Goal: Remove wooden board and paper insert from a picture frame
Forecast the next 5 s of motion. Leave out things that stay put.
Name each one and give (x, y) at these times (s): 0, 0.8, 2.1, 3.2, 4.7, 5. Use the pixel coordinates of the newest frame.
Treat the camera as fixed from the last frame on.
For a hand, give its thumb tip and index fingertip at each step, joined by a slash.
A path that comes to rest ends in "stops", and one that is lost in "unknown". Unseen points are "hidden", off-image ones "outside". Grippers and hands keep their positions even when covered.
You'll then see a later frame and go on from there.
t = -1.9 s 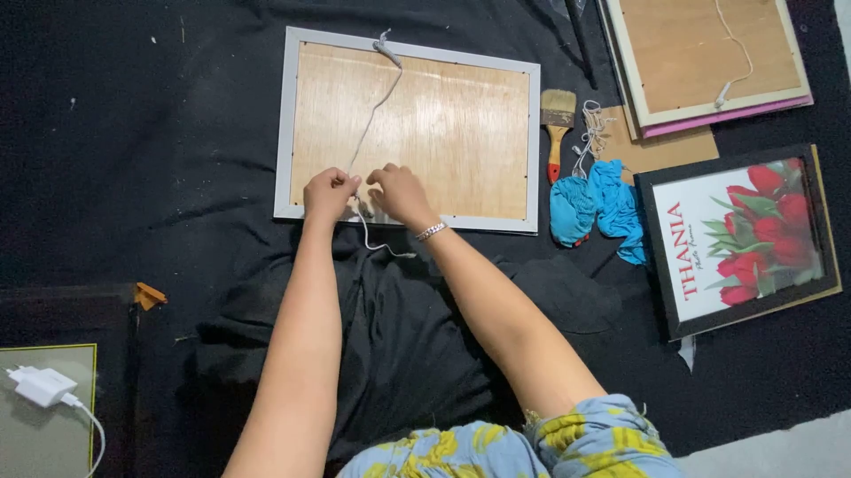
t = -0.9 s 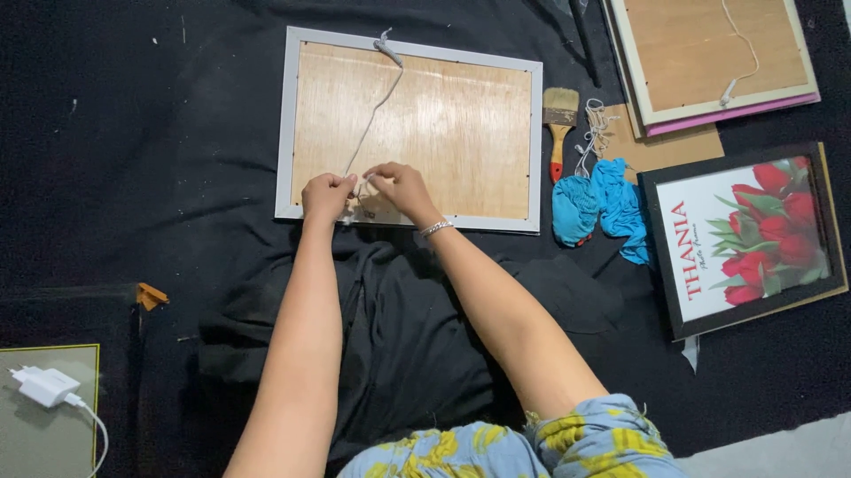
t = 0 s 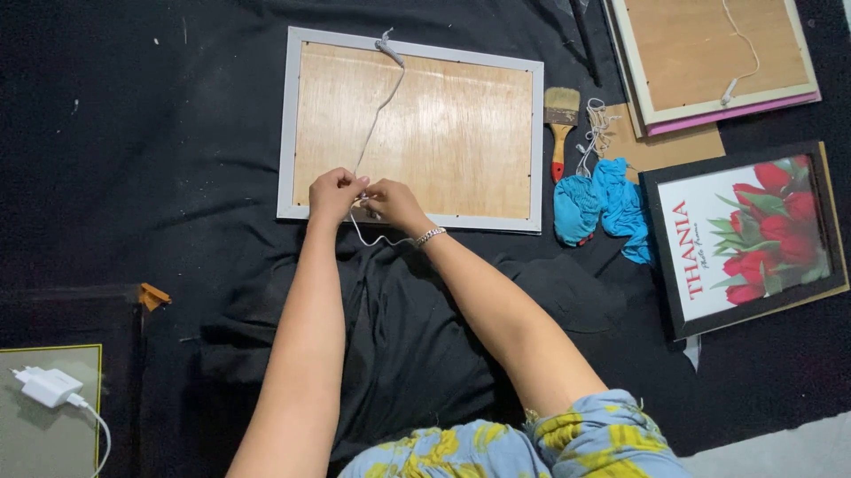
right hand: (365, 204)/(362, 196) (373, 161)/(379, 181) (356, 204)/(351, 193) (378, 172)/(380, 174) (375, 183)/(375, 185) (367, 163)/(369, 159)

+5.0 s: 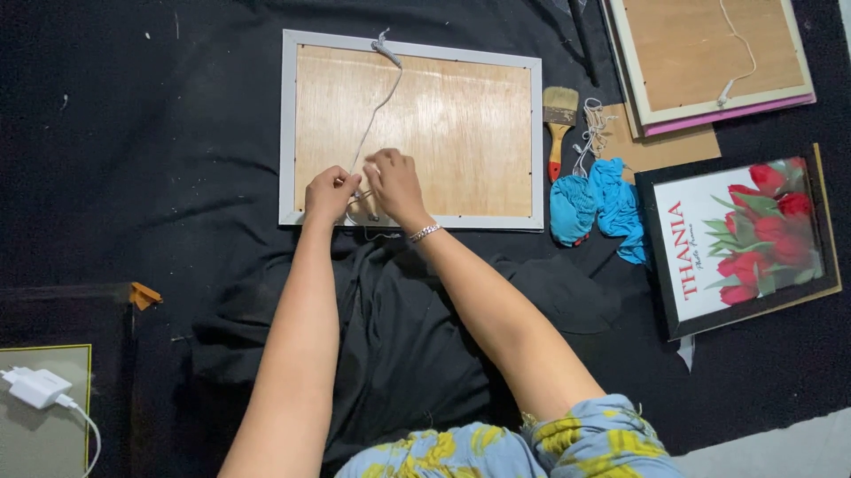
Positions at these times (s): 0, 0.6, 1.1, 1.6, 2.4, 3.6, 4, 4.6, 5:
left hand: (361, 178)/(355, 186) (363, 180)/(356, 187) (359, 176)/(355, 187) (356, 175)/(349, 186) (372, 194)/(368, 204) (359, 179)/(355, 187) stops
right hand: (366, 164)/(368, 160) (354, 206)/(357, 187) (357, 187)/(360, 193) (348, 174)/(364, 158) (399, 168)/(393, 178) (362, 197)/(363, 193) (354, 207)/(352, 196) (393, 123)/(393, 137) (350, 210)/(353, 214)

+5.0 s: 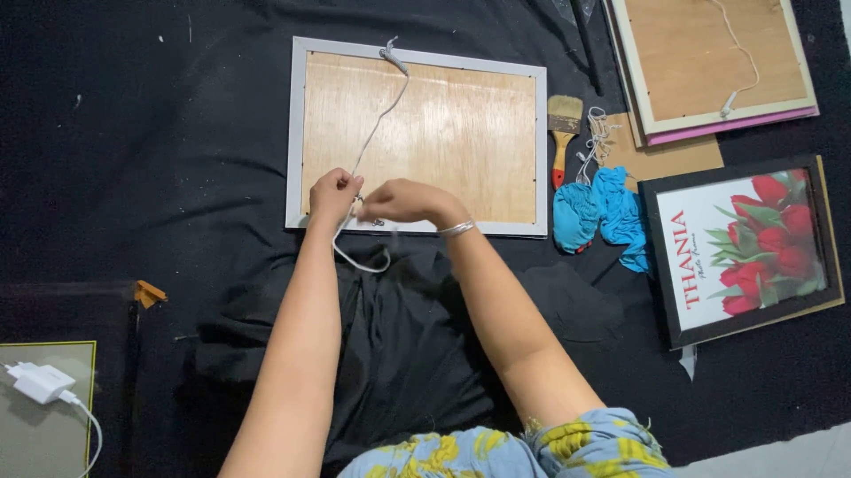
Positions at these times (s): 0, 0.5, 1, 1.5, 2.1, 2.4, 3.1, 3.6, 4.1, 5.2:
white hanging string: (366, 145) (368, 145) (361, 148) (364, 147) (366, 145) (362, 143) (361, 143) (359, 151) (367, 142) (387, 156)
left hand: (360, 179)/(355, 188) (366, 181)/(360, 189) (357, 181)/(352, 190) (362, 179)/(357, 187) (362, 179)/(356, 186) (355, 176)/(352, 184) (356, 185)/(353, 184) (356, 183)/(354, 184) (365, 186)/(363, 184) (367, 197)/(364, 189)
right hand: (356, 213)/(358, 217) (365, 202)/(362, 197) (388, 144)/(385, 156) (382, 190)/(375, 185) (363, 199)/(365, 195) (367, 199)/(367, 192) (370, 182)/(367, 186) (418, 115)/(413, 128) (369, 203)/(368, 188) (394, 189)/(398, 193)

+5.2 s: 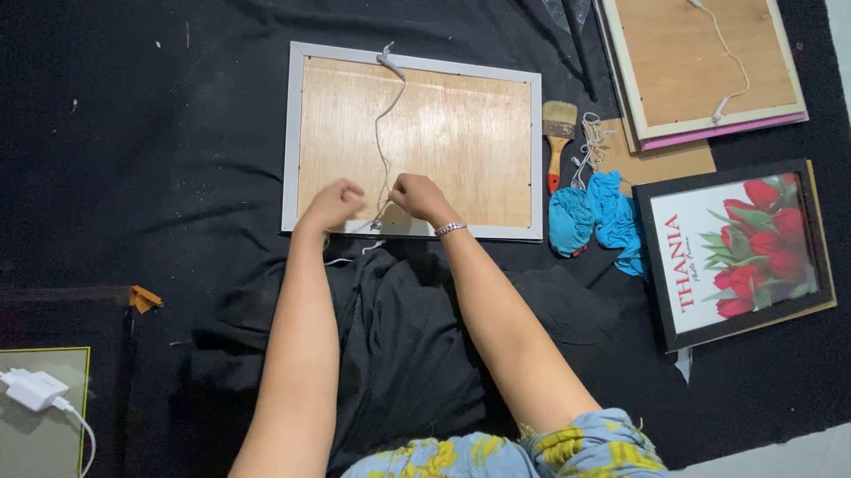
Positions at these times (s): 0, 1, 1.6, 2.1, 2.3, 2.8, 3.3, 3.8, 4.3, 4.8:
white picture frame with plywood back: (414, 142) (414, 142) (414, 142) (414, 142) (414, 142) (411, 151) (399, 155) (399, 155) (292, 110) (246, 116)
white hanging string: (384, 162) (390, 159) (388, 182) (363, 189) (352, 183) (473, 184) stops
left hand: (365, 202)/(362, 195) (380, 204)/(383, 199) (379, 200)/(383, 197) (381, 205)/(373, 197) (358, 188)/(361, 178) (289, 186)/(262, 174) (283, 193)/(256, 182) (290, 185)/(270, 195) (189, 190)/(178, 208) (168, 210)/(153, 222)
right hand: (391, 195)/(396, 199) (391, 149)/(398, 180) (457, 106)/(452, 124) (404, 171)/(408, 164) (414, 149)/(409, 139) (535, 176)/(534, 169) (507, 194)/(524, 201) (525, 175)/(558, 181) (444, 107)/(465, 104) (403, 100)/(425, 92)

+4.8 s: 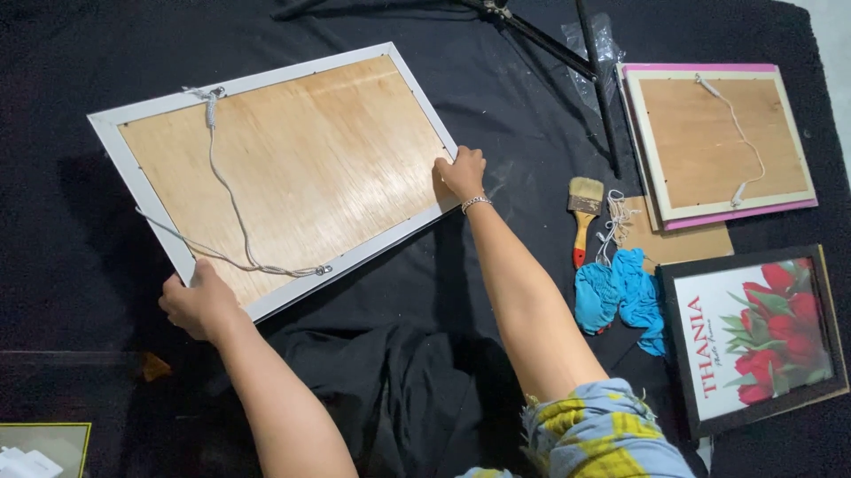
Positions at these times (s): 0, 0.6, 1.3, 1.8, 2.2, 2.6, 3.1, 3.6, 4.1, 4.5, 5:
white picture frame with plywood back: (287, 174) (338, 175) (470, 198) (470, 189) (484, 186) (482, 194) (405, 212) (356, 214) (359, 216) (400, 208) (393, 205)
white hanging string: (249, 255) (249, 255) (249, 255) (249, 255) (249, 255) (249, 255) (249, 255) (249, 255) (249, 255) (249, 255) (506, 206)
left hand: (199, 265)/(181, 275) (292, 243)/(283, 246) (523, 286)/(516, 285) (453, 246)/(455, 243) (375, 158)/(366, 167) (398, 159)/(369, 164) (314, 213)/(298, 225) (300, 249)/(280, 260) (294, 253)/(277, 265) (325, 240)/(321, 257) (348, 247)/(346, 259)
right hand: (437, 161)/(457, 154) (478, 222)/(485, 205) (567, 303)/(552, 300) (541, 282)/(528, 281) (547, 283)/(555, 293) (553, 285)/(566, 286) (513, 254)/(528, 236) (496, 232)/(505, 214) (490, 229)/(501, 208) (521, 211)/(528, 196) (579, 245)/(574, 249)

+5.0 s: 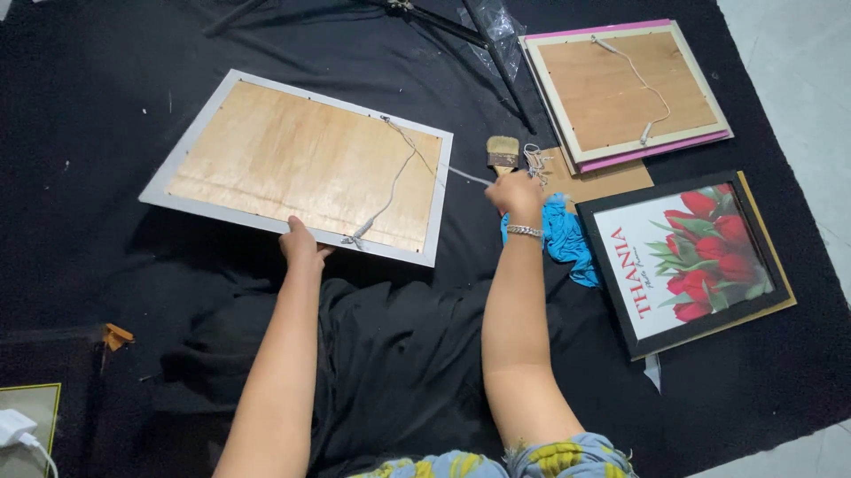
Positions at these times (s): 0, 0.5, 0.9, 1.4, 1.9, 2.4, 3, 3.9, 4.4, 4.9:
white picture frame with plywood back: (310, 165) (341, 174) stops
white hanging string: (412, 155) (423, 143) (425, 151) (397, 159) (358, 193) (312, 167) (323, 137) (377, 177) stops
left hand: (289, 218)/(293, 234) (335, 243)/(339, 257) (351, 251)/(354, 265) (360, 251)/(371, 265) (320, 181)/(359, 189) (302, 130)/(314, 148) (295, 101)/(308, 108) (403, 251)/(393, 241) (397, 250)/(393, 243) (395, 257)/(396, 248)
right hand: (497, 190)/(496, 196) (435, 172)/(437, 170) (405, 202)/(412, 207) (386, 187)/(384, 191) (331, 278)/(322, 280) (385, 220)/(373, 223) (362, 232)/(357, 235) (422, 224)/(423, 226) (420, 232)/(422, 238) (409, 261)/(408, 258)

